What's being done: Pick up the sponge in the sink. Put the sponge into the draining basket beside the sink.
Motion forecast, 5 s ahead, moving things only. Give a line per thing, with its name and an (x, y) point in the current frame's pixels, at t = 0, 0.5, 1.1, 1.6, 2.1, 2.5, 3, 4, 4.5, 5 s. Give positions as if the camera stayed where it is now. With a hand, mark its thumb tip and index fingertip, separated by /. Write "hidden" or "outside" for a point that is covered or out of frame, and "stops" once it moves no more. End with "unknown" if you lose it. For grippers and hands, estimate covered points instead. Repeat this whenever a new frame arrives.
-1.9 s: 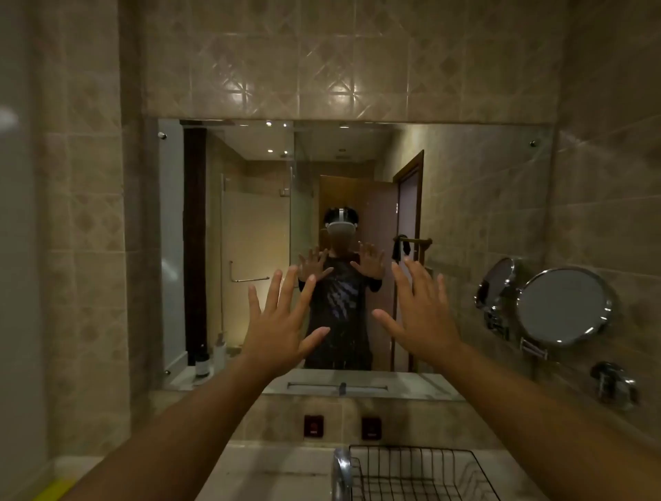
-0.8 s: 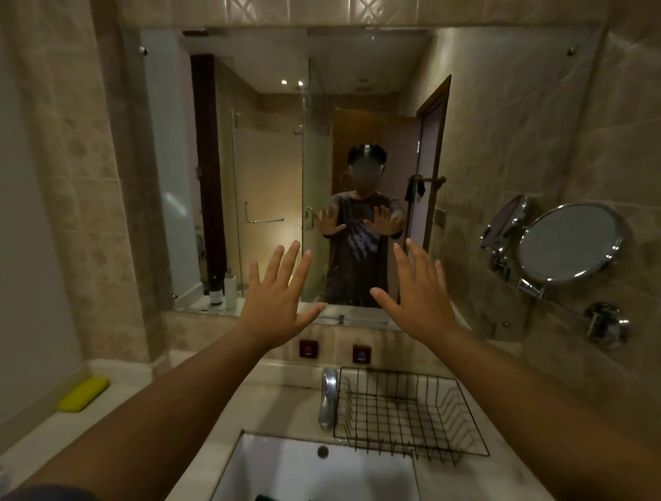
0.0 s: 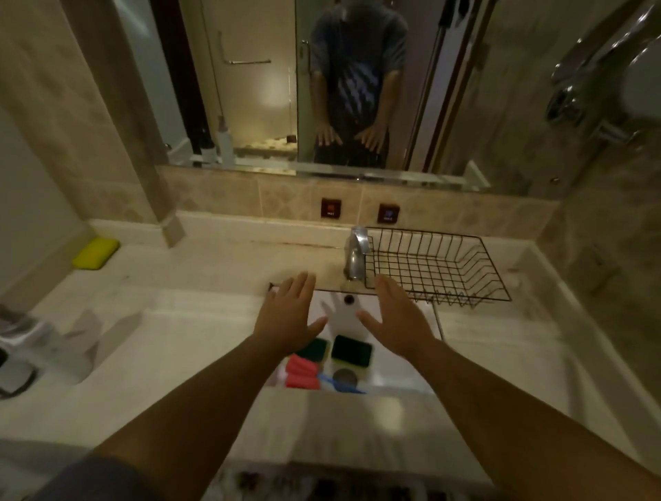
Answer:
green and yellow sponge: (312, 349) (312, 349) (312, 349) (312, 349) (312, 349) (312, 349) (312, 349) (311, 351) (317, 343) (325, 333)
green and yellow sponge: (352, 351) (352, 351) (352, 351) (352, 351) (352, 351) (352, 351) (352, 351) (349, 357) (358, 349) (363, 343)
left hand: (328, 317)/(311, 273) (317, 392)/(308, 370) (311, 388)/(306, 384) (317, 382)/(311, 387) (336, 368)/(331, 366) (329, 356)/(320, 356) (320, 353)/(312, 329) (324, 361)/(318, 341) (329, 354)/(326, 328) (337, 344)/(332, 316)
right hand: (357, 311)/(370, 276) (346, 399)/(356, 377) (340, 399)/(352, 387) (344, 391)/(351, 380) (364, 368)/(370, 361) (357, 363)/(362, 348) (344, 364)/(354, 339) (338, 370)/(349, 347) (346, 360)/(357, 333) (349, 356)/(363, 328)

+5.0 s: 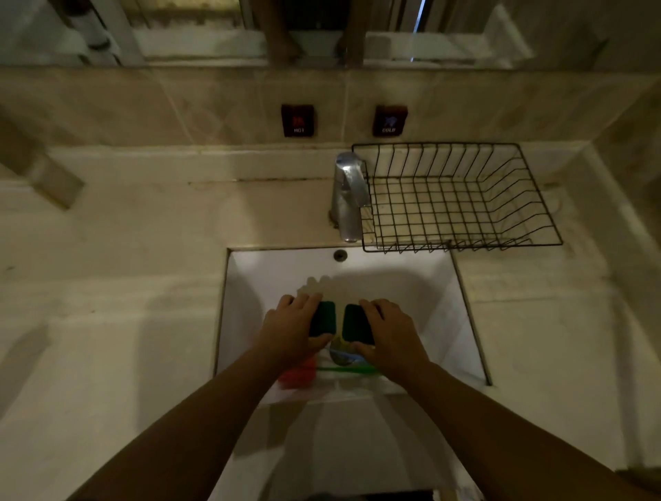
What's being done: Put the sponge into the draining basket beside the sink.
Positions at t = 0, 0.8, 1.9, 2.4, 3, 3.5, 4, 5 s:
green and yellow sponge: (313, 318) (333, 254) (429, 193) (404, 198) (393, 193) (392, 191) (392, 192) (400, 184)
green and yellow sponge: (365, 323) (386, 258) (471, 197) (441, 199) (431, 191) (428, 191) (428, 190) (440, 185)
left hand: (331, 334)/(319, 293) (350, 270)/(342, 228) (454, 204)/(443, 166) (425, 206)/(416, 178) (399, 203)/(398, 177) (403, 201)/(403, 174) (404, 201)/(403, 174) (414, 199)/(416, 165)
right hand: (348, 346)/(363, 303) (375, 273)/(384, 218) (473, 207)/(474, 166) (440, 207)/(441, 178) (425, 201)/(433, 181) (421, 196)/(427, 176) (421, 194)/(427, 178) (443, 198)/(445, 171)

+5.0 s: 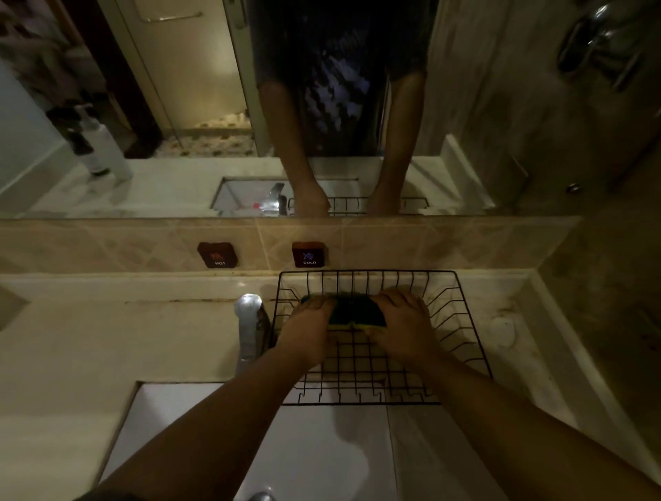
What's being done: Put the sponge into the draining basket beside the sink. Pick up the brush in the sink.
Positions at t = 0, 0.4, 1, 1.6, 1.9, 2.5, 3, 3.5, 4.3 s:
left hand: (333, 334)/(337, 297) (317, 367)/(322, 334) (235, 469)/(246, 419) (191, 490)/(198, 436) outside/(198, 476) outside outside outside outside
right hand: (367, 332)/(372, 301) (345, 364)/(353, 335) (283, 452)/(300, 417) (240, 487)/(262, 459) outside outside outside outside outside

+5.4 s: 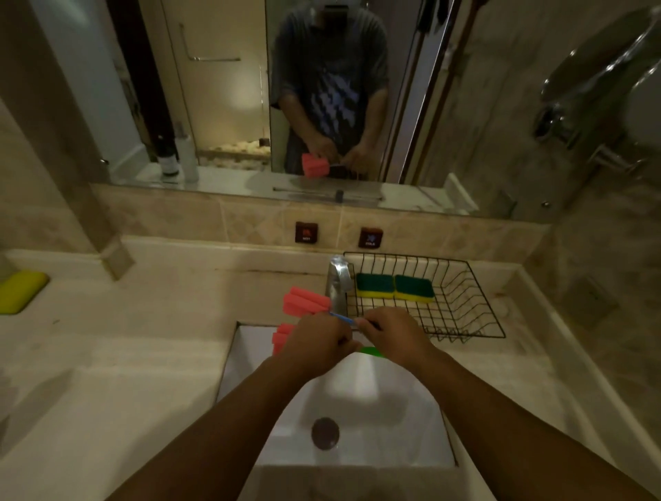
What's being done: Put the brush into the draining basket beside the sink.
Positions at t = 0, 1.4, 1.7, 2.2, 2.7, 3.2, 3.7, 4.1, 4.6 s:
blue-handled brush with pink foam head: (337, 315) (405, 301) (399, 298) (396, 303) (392, 308) (392, 308) (392, 309) (392, 309) (398, 306)
green-handled brush with pink foam head: (330, 346) (412, 322) (406, 314) (401, 315) (398, 323) stops
left hand: (359, 341)/(346, 347) (428, 316)/(427, 320) (421, 305)/(419, 310) (415, 308)/(413, 310) (412, 317)/(411, 318) (409, 319)/(407, 322) stops
right hand: (356, 320)/(359, 335) (424, 305)/(429, 312) (417, 299)/(420, 306) (411, 305)/(418, 310) (409, 308)/(409, 312) (409, 305)/(410, 309) (410, 310)/(408, 310) (412, 311)/(409, 307) (418, 307)/(417, 306)

